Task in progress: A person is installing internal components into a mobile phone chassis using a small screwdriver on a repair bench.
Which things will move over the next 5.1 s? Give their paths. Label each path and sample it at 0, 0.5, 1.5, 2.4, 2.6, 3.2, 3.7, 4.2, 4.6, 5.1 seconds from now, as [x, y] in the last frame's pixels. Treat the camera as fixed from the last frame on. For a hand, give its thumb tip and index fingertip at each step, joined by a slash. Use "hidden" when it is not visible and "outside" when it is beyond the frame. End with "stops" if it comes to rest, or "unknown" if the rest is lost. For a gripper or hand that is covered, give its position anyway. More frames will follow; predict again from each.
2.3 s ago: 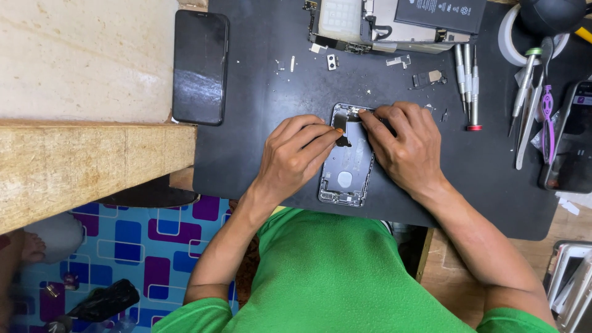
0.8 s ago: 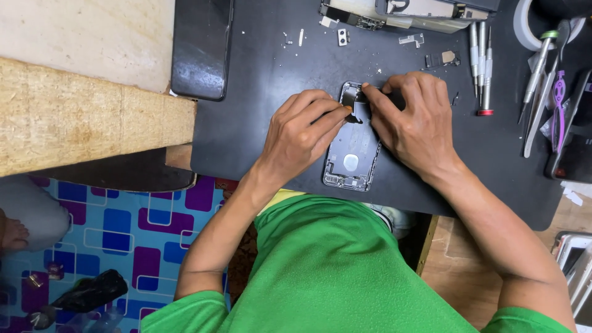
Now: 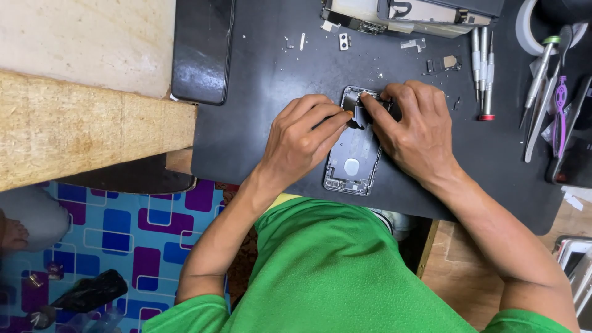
right hand: [377, 107]/[367, 96] [376, 104]/[366, 95] [391, 107]/[384, 100] [390, 107]/[383, 97] [389, 106]/[383, 97] [388, 109]/[383, 99] [383, 106]/[377, 97] [376, 110]/[373, 97] [372, 107]/[366, 95] [375, 111]/[368, 98]

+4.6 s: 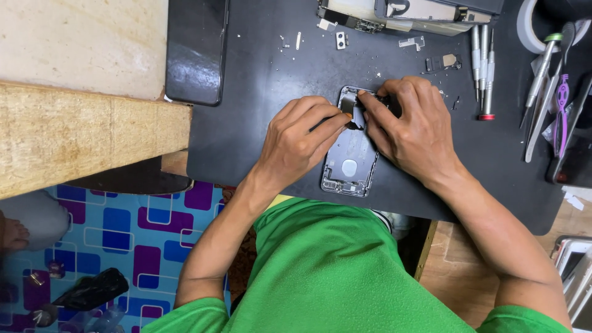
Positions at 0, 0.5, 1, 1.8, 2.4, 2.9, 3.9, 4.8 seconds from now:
left hand: [342, 119]/[347, 118] [343, 119]/[348, 118] [342, 120]/[347, 117] [341, 118]/[347, 116] [342, 119]/[348, 117] [342, 118]/[348, 117] [337, 120]/[348, 107] [345, 126]/[358, 99]
right hand: [371, 106]/[365, 94] [374, 110]/[367, 97] [372, 108]/[369, 97] [371, 103]/[369, 93] [372, 103]/[365, 95] [373, 102]/[365, 93] [370, 106]/[353, 93] [383, 106]/[377, 100]

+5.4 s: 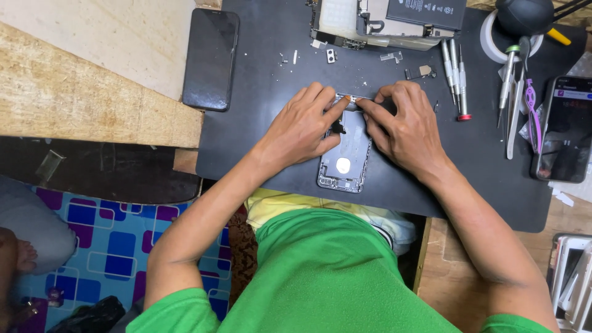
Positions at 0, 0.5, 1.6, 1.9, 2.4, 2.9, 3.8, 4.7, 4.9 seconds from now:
red-capped silver screwdriver: [462, 85] [462, 85] [462, 85] [462, 85] [462, 88] [450, 108] [429, 86] [403, 99] [402, 100]
left hand: [336, 130]/[347, 101] [339, 131]/[347, 97] [352, 145]/[345, 97] [352, 144]/[347, 94] [350, 145]/[347, 96] [349, 145]/[345, 97] [348, 142]/[343, 100] stops
right hand: [368, 110]/[360, 103] [369, 110]/[367, 101] [370, 111]/[365, 104] [459, 77]/[459, 65] [462, 104]/[473, 91] [456, 115]/[449, 101] [410, 88]/[432, 73] [382, 99]/[401, 92] [379, 100]/[398, 95]

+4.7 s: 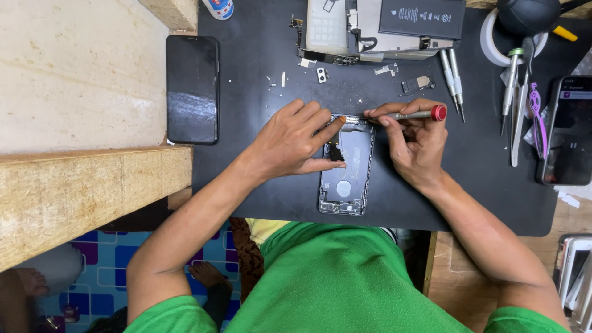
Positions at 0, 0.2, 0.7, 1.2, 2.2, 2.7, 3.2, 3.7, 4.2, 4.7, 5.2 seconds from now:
red-capped silver screwdriver: [408, 116] [406, 117] [405, 120] [404, 124] [403, 128] [388, 131] [385, 131] [404, 128] [416, 111] [415, 103] [426, 111]
right hand: [384, 117]/[405, 110] [382, 118]/[402, 113] [380, 119]/[400, 116] [378, 121]/[400, 118] [375, 122]/[396, 122] [364, 127]/[385, 126] [361, 124]/[382, 126] [377, 124]/[400, 124] [395, 108]/[426, 104] [399, 101]/[445, 88] [412, 106]/[458, 96]

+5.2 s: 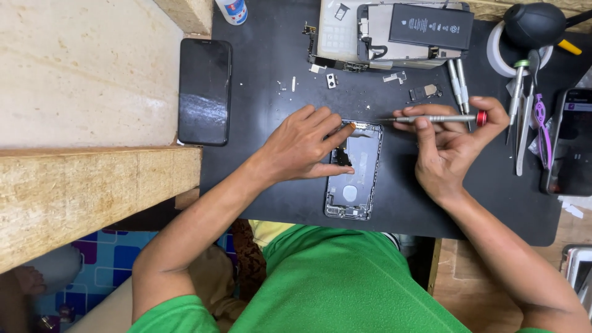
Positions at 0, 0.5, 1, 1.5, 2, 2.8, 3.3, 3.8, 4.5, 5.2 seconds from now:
silver phone chassis: [353, 170] [353, 170] [353, 170] [353, 170] [353, 170] [356, 176] [347, 169] [342, 172] [331, 170] [332, 172]
red-capped silver screwdriver: [435, 118] [416, 96] [412, 96] [413, 97] [435, 100] [498, 101] [423, 150] [385, 161] [348, 156] [347, 155]
black flex cable assembly: [342, 151] [342, 151] [342, 151] [342, 151] [342, 151] [344, 164] [325, 169] [311, 176] [305, 171] [305, 171]
left hand: [353, 167]/[349, 127] [354, 170]/[350, 126] [357, 170]/[349, 130] [357, 170]/[349, 130] [354, 193]/[358, 117] [329, 232]/[361, 144] [366, 229]/[327, 143] [352, 215]/[287, 150] [288, 156]/[293, 148] [286, 157]/[292, 148]
right hand: [420, 114]/[467, 105] [399, 94]/[445, 80] [398, 96]/[441, 73] [399, 96]/[444, 74] [420, 93]/[482, 79] [488, 94]/[556, 89] [424, 150]/[447, 148] [373, 159]/[386, 155] [337, 153]/[335, 149] [338, 154]/[335, 151]

